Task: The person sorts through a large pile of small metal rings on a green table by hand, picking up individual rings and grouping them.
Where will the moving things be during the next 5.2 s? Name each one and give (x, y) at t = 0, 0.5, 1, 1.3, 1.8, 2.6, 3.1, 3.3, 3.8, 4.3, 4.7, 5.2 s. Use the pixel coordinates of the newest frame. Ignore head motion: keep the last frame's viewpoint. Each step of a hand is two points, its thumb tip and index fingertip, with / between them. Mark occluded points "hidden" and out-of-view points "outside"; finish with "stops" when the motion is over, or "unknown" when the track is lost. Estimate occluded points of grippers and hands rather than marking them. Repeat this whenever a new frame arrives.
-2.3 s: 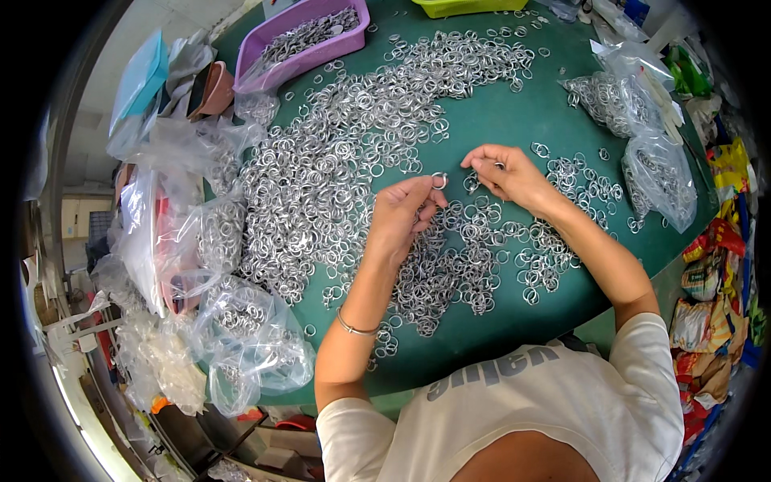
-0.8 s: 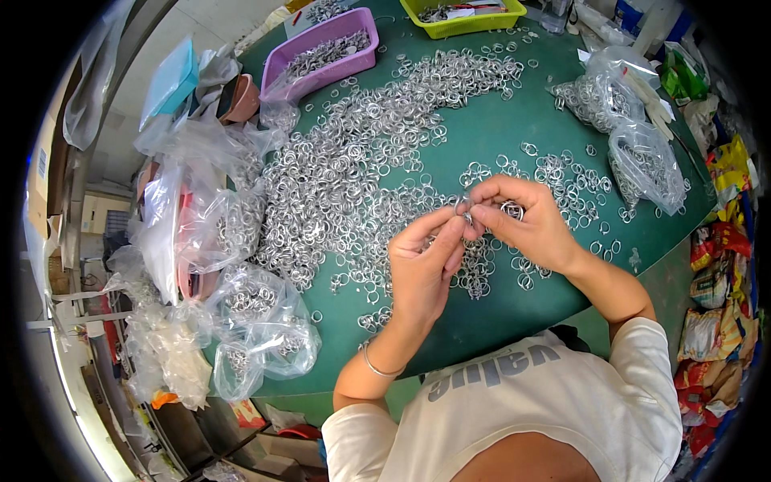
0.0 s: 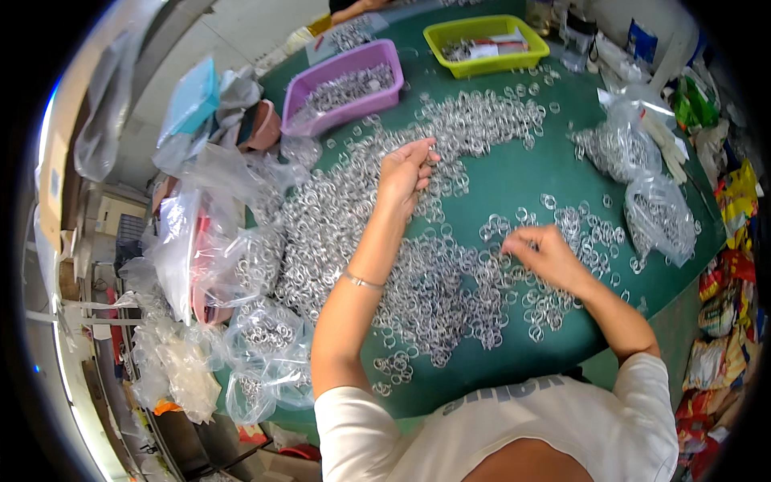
bunch of metal rings: hidden hidden (456, 245) (441, 235) (445, 237) (465, 255) (468, 268) (466, 280) (477, 312) (462, 330) (334, 409) (257, 409)
bunch of metal rings: hidden hidden (494, 216) (501, 213) (512, 208) (491, 230) (517, 248) (534, 256) (663, 227) hidden hidden hidden
left hand: (425, 147)/(435, 144) (437, 223)/(429, 210) (460, 209)/(472, 231) (438, 199)/(466, 213) (446, 203)/(472, 215) (461, 216)/(484, 230) (475, 238)/(491, 244) (473, 251)/(492, 251) (468, 296)/(485, 273) (446, 313)/(461, 288) (319, 402)/(313, 389) (246, 409)/(243, 399)
right hand: (509, 246)/(504, 245) (459, 195)/(460, 188) (472, 212)/(469, 209) (471, 192)/(470, 186) (492, 189)/(488, 197) (476, 236)/(479, 234) (497, 233)/(497, 240) (526, 235)/(521, 242) (676, 204)/(663, 208) (601, 251)/(599, 245) (424, 481)/(383, 451) outside

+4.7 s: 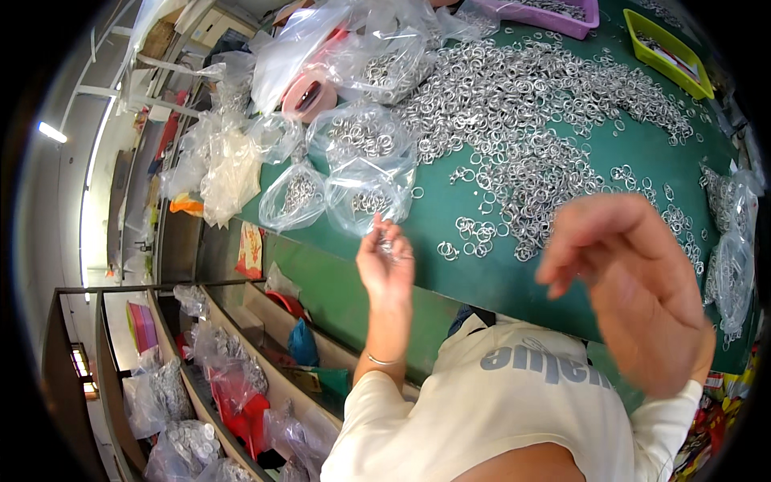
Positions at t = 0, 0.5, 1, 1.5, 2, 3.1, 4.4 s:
bunch of metal rings: (384, 245) (290, 216) hidden hidden hidden hidden hidden
left hand: (375, 228)/(376, 212) (279, 209)/(283, 199) (255, 211)/(258, 206) (569, 160)/(562, 122) (566, 256)/(581, 225) (523, 232)/(530, 204) (551, 257)/(561, 242)
right hand: (614, 282)/(569, 221) (378, 459)/(322, 414) (480, 379)/(435, 350) (628, 155)/(628, 145) (609, 195)/(614, 177) (632, 250)/(642, 226) (626, 258)/(631, 255)

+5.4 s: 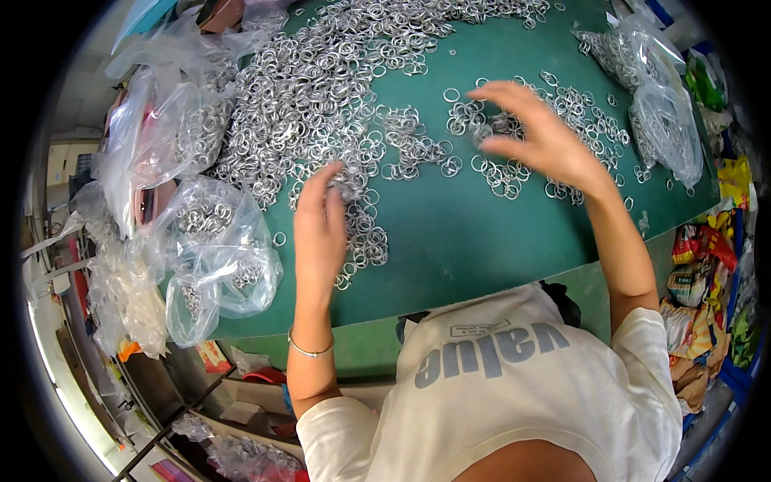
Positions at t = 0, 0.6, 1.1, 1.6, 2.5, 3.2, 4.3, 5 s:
handful of metal rings: hidden (437, 140) (463, 81) hidden hidden hidden hidden hidden
left hand: (339, 190)/(339, 166) (385, 200)/(378, 166) (355, 115)/(353, 109) (360, 187)/(354, 153) (369, 235)/(350, 215) (361, 240)/(325, 185) (376, 202)/(340, 157) (346, 172)/(337, 141)
right hand: (488, 142)/(474, 95) (421, 148)/(419, 133) (462, 71)/(446, 63) (397, 184)/(361, 126) (430, 85)/(421, 98) (470, 190)/(446, 132) (463, 136)/(431, 77) (449, 105)/(441, 100)

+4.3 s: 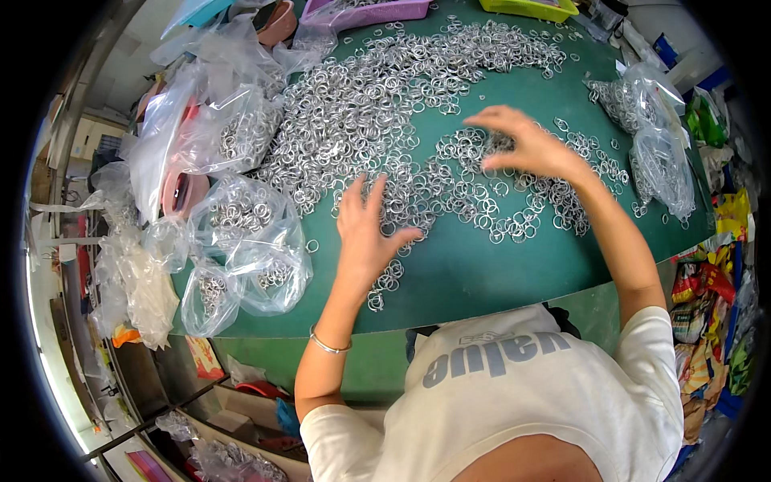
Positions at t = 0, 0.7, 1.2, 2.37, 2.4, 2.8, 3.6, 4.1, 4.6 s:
handful of metal rings: hidden (489, 153) (511, 131) hidden hidden hidden hidden hidden hidden
handful of metal rings: hidden (380, 183) (353, 171) hidden hidden hidden hidden hidden hidden
left hand: (408, 221)/(382, 177) (386, 191)/(383, 162) (345, 155)/(347, 136) (380, 181)/(379, 165) (369, 177)/(371, 159) (370, 194)/(353, 155) (318, 177)/(319, 174) (374, 172)/(369, 137) (379, 235)/(369, 212)
right hand: (489, 170)/(467, 117) (481, 143)/(474, 137) (495, 94)/(486, 94) (496, 94)/(480, 86) (498, 90)/(480, 83) (484, 126)/(475, 116) (492, 80)/(477, 88) (502, 124)/(489, 101) (541, 307)/(530, 295)

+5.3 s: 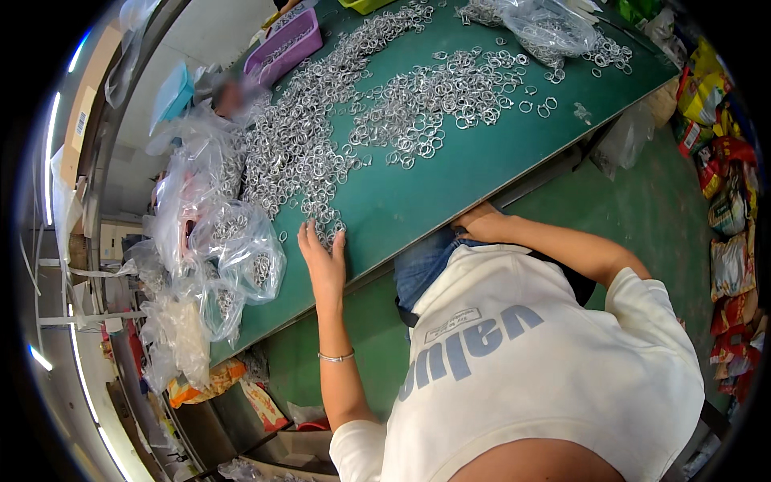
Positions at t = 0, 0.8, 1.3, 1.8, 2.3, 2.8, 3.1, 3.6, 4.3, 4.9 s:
handful of metal rings: hidden hidden (440, 113) (451, 43) hidden hidden hidden hidden hidden hidden
handful of metal rings: hidden hidden (400, 115) (367, 71) hidden hidden hidden hidden hidden hidden
handful of metal rings: hidden hidden hidden hidden hidden (455, 61) (461, 31) hidden hidden hidden
handful of metal rings: hidden hidden hidden hidden hidden (367, 113) (339, 97) hidden hidden hidden
left hand: (340, 234)/(312, 221) (428, 130)/(398, 81) (402, 116)/(395, 97) (367, 70)/(367, 57) (400, 121)/(393, 88) (368, 118)/(367, 107) (331, 91)/(334, 81) (393, 158)/(384, 117) (361, 128)/(356, 116) (331, 121)/(330, 95)
right hand: (460, 240)/(459, 228) (445, 145)/(434, 117) (449, 120)/(435, 99) (442, 18)/(430, 38) (444, 135)/(413, 90) (447, 64)/(449, 58) (451, 19)/(447, 24) (442, 147)/(414, 114) (431, 34)/(427, 44) (430, 85)/(424, 69)

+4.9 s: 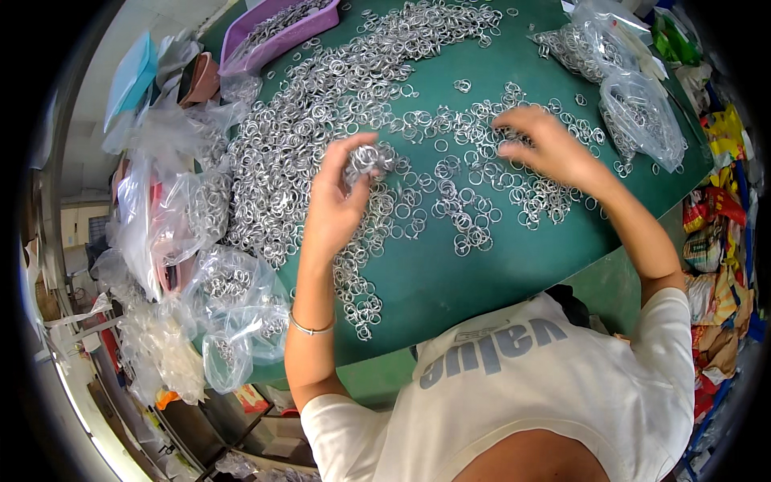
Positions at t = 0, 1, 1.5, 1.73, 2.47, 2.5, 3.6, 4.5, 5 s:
left hand: (372, 179)/(373, 139) (349, 188)/(346, 164) (338, 170)/(323, 126) (335, 196)/(322, 159) (345, 237)/(332, 220) (340, 234)/(328, 220) (260, 224)/(253, 200) (339, 246)/(333, 219) (352, 244)/(346, 230)
right hand: (504, 152)/(497, 122) (509, 92)/(489, 87) (428, 217)/(386, 167) (446, 179)/(437, 169) (431, 147)/(425, 140) (431, 133)/(424, 130) (408, 170)/(398, 162) (397, 204)/(379, 180) (375, 228)/(360, 216)

